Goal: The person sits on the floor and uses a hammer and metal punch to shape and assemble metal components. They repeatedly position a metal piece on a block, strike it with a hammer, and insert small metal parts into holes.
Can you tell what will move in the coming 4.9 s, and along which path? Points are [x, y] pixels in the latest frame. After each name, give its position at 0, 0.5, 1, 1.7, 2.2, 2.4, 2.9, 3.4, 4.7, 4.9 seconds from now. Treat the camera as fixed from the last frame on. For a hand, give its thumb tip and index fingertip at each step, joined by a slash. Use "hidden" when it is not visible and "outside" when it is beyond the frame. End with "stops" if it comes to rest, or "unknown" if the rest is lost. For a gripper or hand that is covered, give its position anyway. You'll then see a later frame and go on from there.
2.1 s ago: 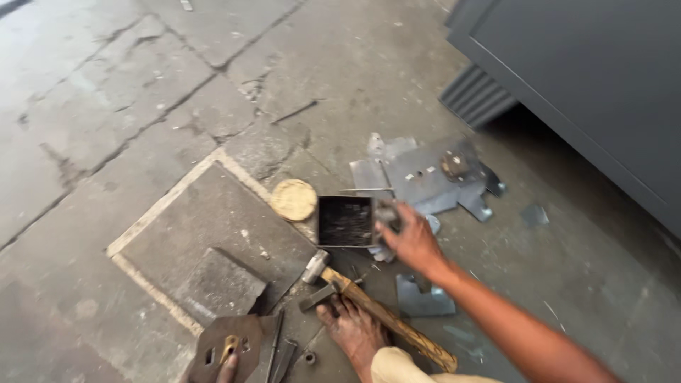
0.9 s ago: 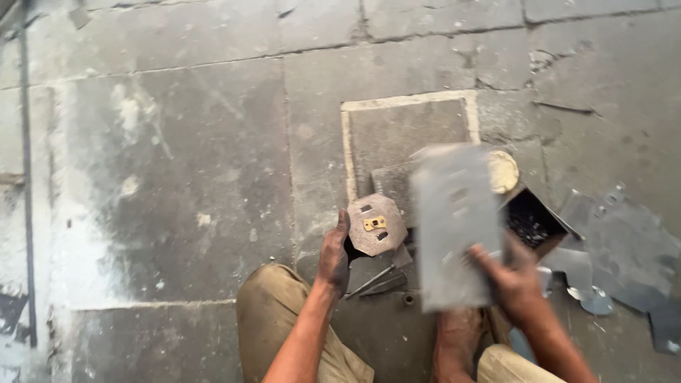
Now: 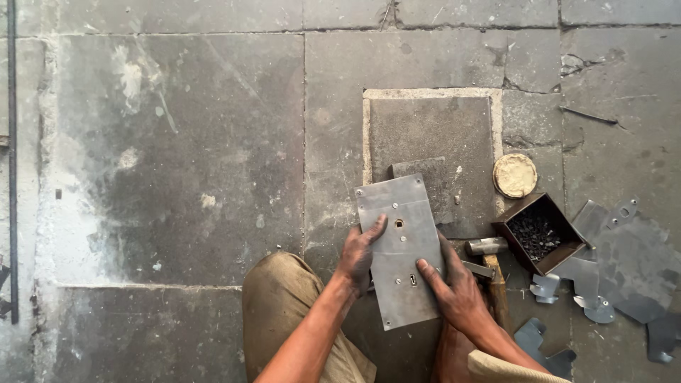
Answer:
octagonal metal plate with brass insert: hidden hidden hidden [403, 222] [411, 230] [408, 231] [407, 235] [424, 241] [416, 236] [415, 241]
rectangular steel lock plate: [401, 252] [402, 245] [403, 243] [650, 220] [621, 221] [607, 214] stops
left hand: [381, 216]/[389, 217] [377, 214]/[389, 213] [379, 215]/[393, 211] [398, 229]/[394, 215] [402, 229]/[400, 219] [399, 230]/[400, 222] [397, 233]/[392, 222] [413, 242]/[410, 231] [407, 231]/[386, 209] [411, 230]/[409, 225]
right hand: [421, 262]/[435, 231] [422, 261]/[418, 247] [420, 267]/[424, 241] [656, 234]/[662, 219] [601, 246]/[615, 222] [552, 237]/[553, 219] [549, 234]/[550, 224] [431, 242]/[430, 232] [437, 252]/[424, 228] [434, 250]/[420, 235]

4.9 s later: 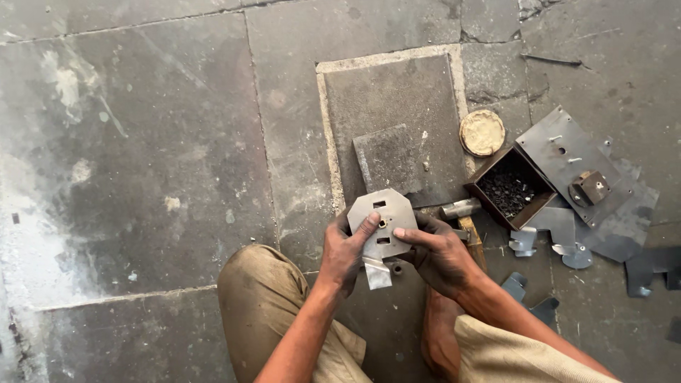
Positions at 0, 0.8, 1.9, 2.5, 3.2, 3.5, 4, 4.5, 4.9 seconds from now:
octagonal metal plate with brass insert: [382, 223] [379, 214] [351, 174] [351, 172] [349, 174] [355, 171] [355, 166] [353, 176] [349, 170]
wooden-handled hammer: [473, 244] [473, 244] [450, 214] [416, 207] [458, 191] [424, 211] [427, 206] [417, 206] [416, 204]
left hand: [374, 214]/[376, 207] [369, 212]/[367, 208] [344, 168]/[337, 172] [345, 167]/[333, 171] [344, 166]/[335, 168] [349, 166]/[335, 170] [349, 164]/[338, 168] [347, 165]/[337, 169] [345, 163]/[333, 167]
right hand: [402, 230]/[389, 216] [407, 230]/[399, 212] [448, 236]/[450, 190] [417, 216]/[401, 179] [465, 215]/[461, 174] [433, 213]/[408, 177] [434, 222]/[413, 187] [421, 218]/[398, 173] [421, 219]/[405, 181]

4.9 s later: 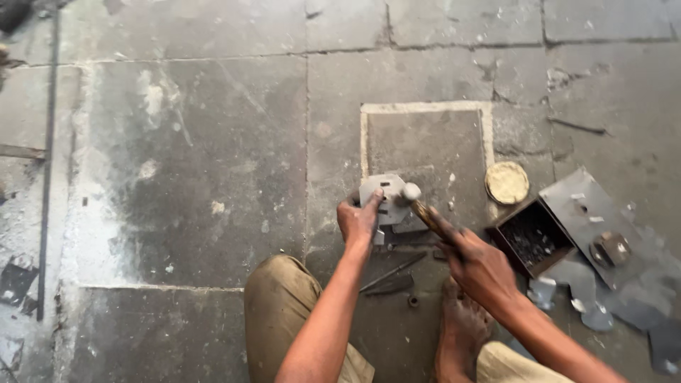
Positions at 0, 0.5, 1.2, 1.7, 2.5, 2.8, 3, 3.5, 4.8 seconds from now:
octagonal metal plate with brass insert: [384, 199] [399, 203] [381, 205] [385, 203] [385, 206] [385, 207] [382, 202] [379, 204] [385, 196]
wooden-handled hammer: [444, 230] [464, 262] [464, 247] [444, 233] [438, 231] [440, 236] [444, 222] [436, 237] [471, 274]
left hand: [382, 191]/[370, 195] [373, 213]/[390, 198] [373, 204]/[363, 206] [382, 202]/[362, 208] [382, 202]/[367, 207] [381, 204]/[370, 208] [378, 203]/[359, 210] [375, 202]/[355, 210] [382, 191]/[362, 187]
right hand: [446, 247]/[435, 210] [457, 275]/[464, 237] [459, 267]/[463, 227] [442, 250]/[436, 212] [441, 245]/[425, 211] [440, 244]/[429, 210] [442, 241]/[441, 204] [436, 252]/[425, 215] [464, 285]/[478, 251]

